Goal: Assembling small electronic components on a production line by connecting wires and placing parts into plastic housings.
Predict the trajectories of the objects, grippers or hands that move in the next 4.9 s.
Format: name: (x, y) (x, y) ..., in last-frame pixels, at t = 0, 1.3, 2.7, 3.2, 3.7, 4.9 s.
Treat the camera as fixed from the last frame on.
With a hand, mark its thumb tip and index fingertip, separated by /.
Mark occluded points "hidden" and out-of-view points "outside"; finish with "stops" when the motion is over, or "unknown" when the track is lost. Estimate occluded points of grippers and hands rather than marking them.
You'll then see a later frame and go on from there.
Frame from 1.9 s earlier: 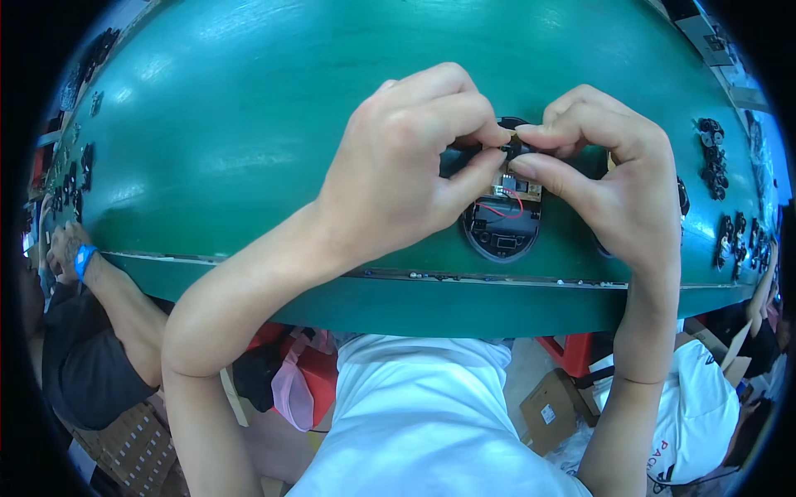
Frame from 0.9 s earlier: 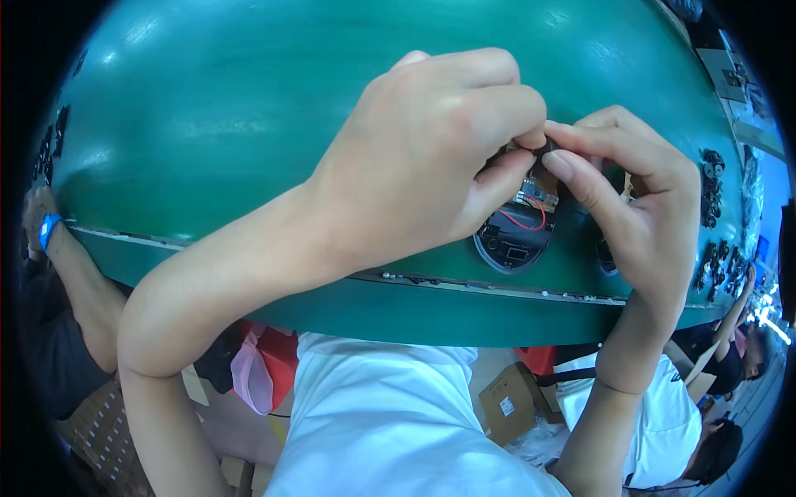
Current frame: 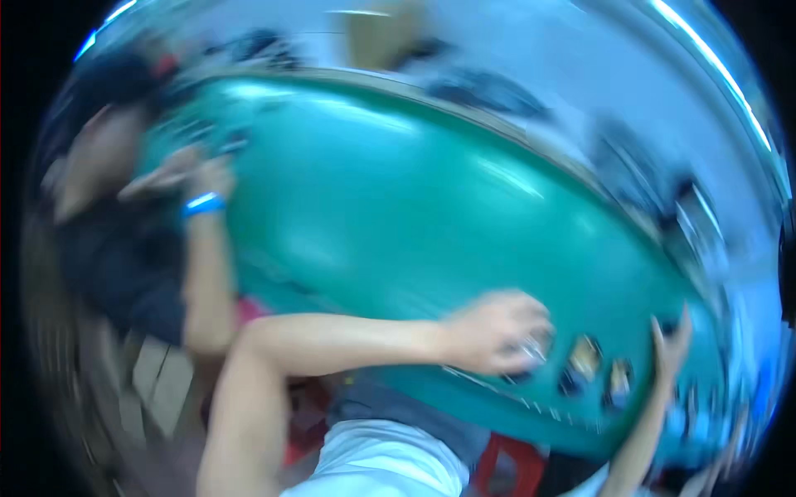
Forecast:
open black mouse base with circuit board: (525, 357) hidden hidden hidden hidden (636, 389)
bunch of small black scroll wheels: (669, 329) (605, 230) (528, 155) hidden hidden hidden
left hand: (526, 364)/(547, 331) (591, 400)/(611, 367) (655, 415)/(649, 394) (684, 307)/(659, 304) (662, 295)/(636, 278) (577, 198)/(563, 192)
right hand: (655, 322)/(683, 304) (593, 228)/(595, 223) (508, 152)/(511, 147) (506, 155)/(511, 146) (534, 205)/(537, 195) outside

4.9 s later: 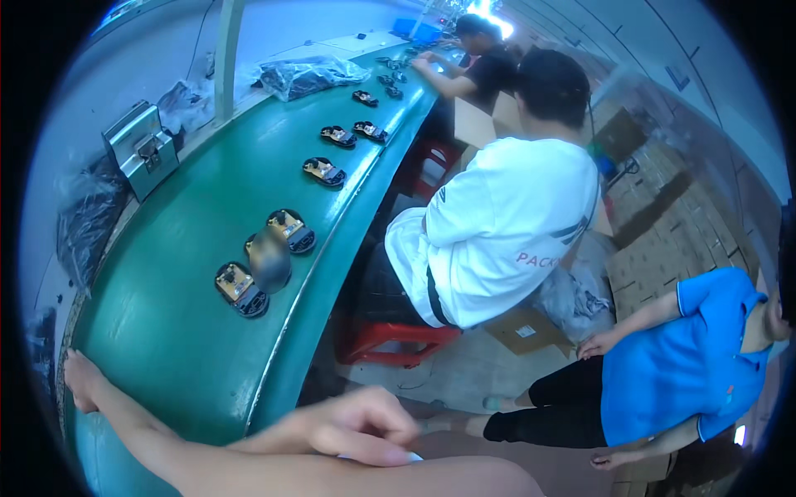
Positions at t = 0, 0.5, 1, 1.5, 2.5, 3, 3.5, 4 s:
bunch of small black scroll wheels: hidden hidden (78, 404) (93, 352) (100, 359) (101, 356) (102, 350) (104, 342)
left hand: (90, 318)/(87, 332) (92, 343)/(88, 354) (70, 367)/(68, 357) (111, 340)/(121, 346) (443, 453)/(440, 446) (442, 447)/(431, 448) (430, 439)/(419, 437) (414, 459)/(409, 455)
right hand: (580, 407)/(576, 409) (529, 382)/(523, 384) (188, 279)/(189, 281) (79, 354)/(80, 348) (81, 357)/(83, 351) (82, 354)/(84, 348) (85, 349)/(87, 342) (86, 341)/(88, 335)

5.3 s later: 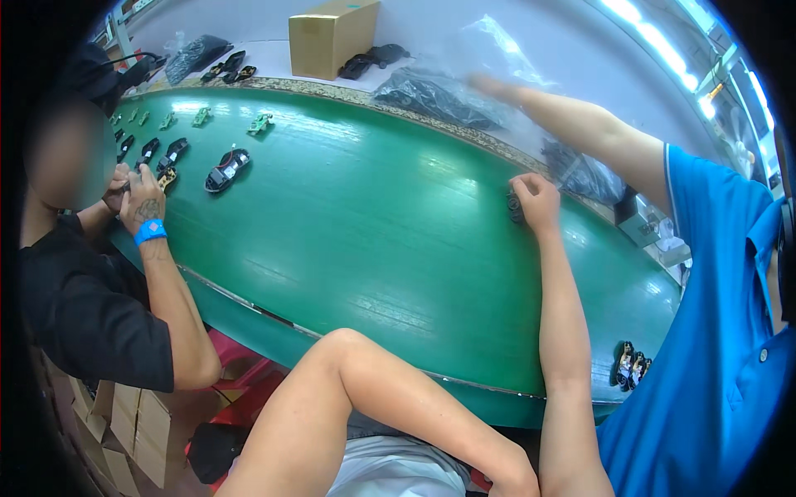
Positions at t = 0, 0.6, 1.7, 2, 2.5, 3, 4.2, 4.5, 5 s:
bunch of small black scroll wheels: (517, 205) (522, 207) (527, 212) (529, 213) (523, 234) (524, 259) (583, 268) (580, 268) (576, 274)
left hand: outside outside outside outside/(468, 495) (503, 492)/(495, 479) (516, 483)/(506, 470) (554, 438)/(544, 437) (536, 303)/(560, 271) (553, 314)/(569, 239)
right hand: (515, 182)/(514, 181) (520, 184)/(519, 183) (524, 193)/(525, 192) (515, 203)/(515, 197) (509, 222)/(512, 219) (510, 250)/(516, 249) (603, 252)/(597, 244) (599, 252)/(594, 243) (605, 261)/(597, 264)

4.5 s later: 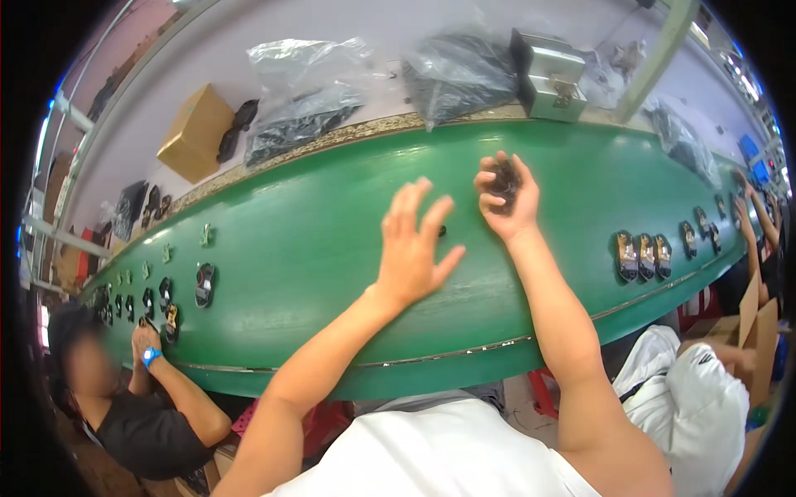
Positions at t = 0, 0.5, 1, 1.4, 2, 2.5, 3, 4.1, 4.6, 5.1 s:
bunch of small black scroll wheels: (502, 186) (498, 196) (489, 220) (480, 219) (466, 211) hidden hidden (415, 234) hidden hidden
left hand: (461, 252)/(458, 212) (500, 246)/(470, 167) (500, 243)/(484, 183) (494, 241)/(479, 184) (478, 232)/(466, 177) (451, 212)/(452, 173) (392, 233)/(387, 199) (425, 258)/(415, 215) (441, 255)/(417, 217) (448, 249)/(429, 209)
right hand: (516, 157)/(501, 154) (527, 164)/(515, 174) (529, 165)/(519, 188) (530, 166)/(524, 187) (487, 169)/(483, 170) (439, 170)/(435, 167) (370, 200)/(366, 198) (403, 222)/(400, 206) (415, 219)/(410, 204) (418, 212)/(411, 196)

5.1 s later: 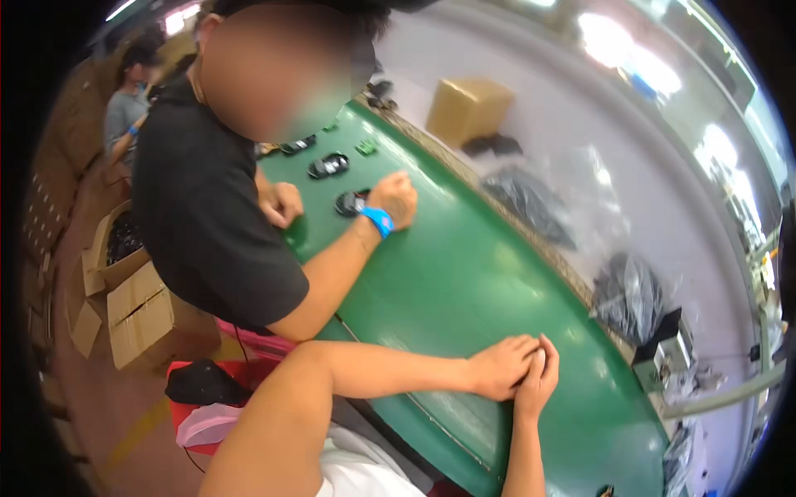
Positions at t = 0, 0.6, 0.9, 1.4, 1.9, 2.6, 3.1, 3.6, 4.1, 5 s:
bunch of small black scroll wheels: hidden (541, 386) (542, 387) (549, 394) (549, 393) (551, 398) (548, 399) (549, 399) (550, 400) (544, 403)
left hand: (522, 389)/(542, 357) (527, 394)/(545, 368) (526, 395)/(545, 369) (528, 400)/(536, 387) (527, 402)/(538, 386) (526, 405)/(539, 388) (528, 405)/(541, 391) (530, 405)/(541, 392) (529, 408)/(541, 393) (524, 401)/(542, 384)
right hand: (539, 353)/(543, 338) (535, 390)/(548, 364) (534, 392)/(548, 367) (539, 393)/(554, 371) (541, 392)/(554, 373) (541, 396)/(552, 378) (537, 400)/(549, 382) (538, 399)/(551, 383) (539, 398)/(552, 383) (533, 403)/(543, 391)

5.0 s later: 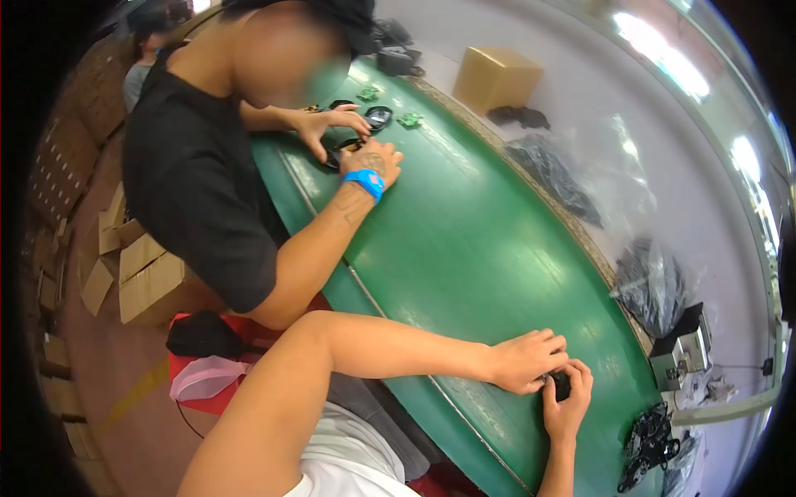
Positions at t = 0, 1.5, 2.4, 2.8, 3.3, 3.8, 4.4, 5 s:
bunch of small black scroll wheels: (558, 385) (564, 394) (528, 352) (533, 354) (532, 386) (538, 389) (538, 366) hidden
left hand: (538, 381)/(559, 364) (540, 392)/(558, 378) (540, 373)/(578, 333) (394, 451)/(404, 451) (395, 276)/(400, 261) (364, 196)/(364, 183) (445, 435)/(462, 425) (569, 414)/(580, 400)
right hand: (547, 383)/(559, 371) (553, 389)/(565, 376) (520, 351)/(549, 330) (527, 357)/(552, 333) (543, 398)/(557, 375) (547, 396)/(560, 377) (556, 365)/(565, 351) (571, 368)/(577, 353)

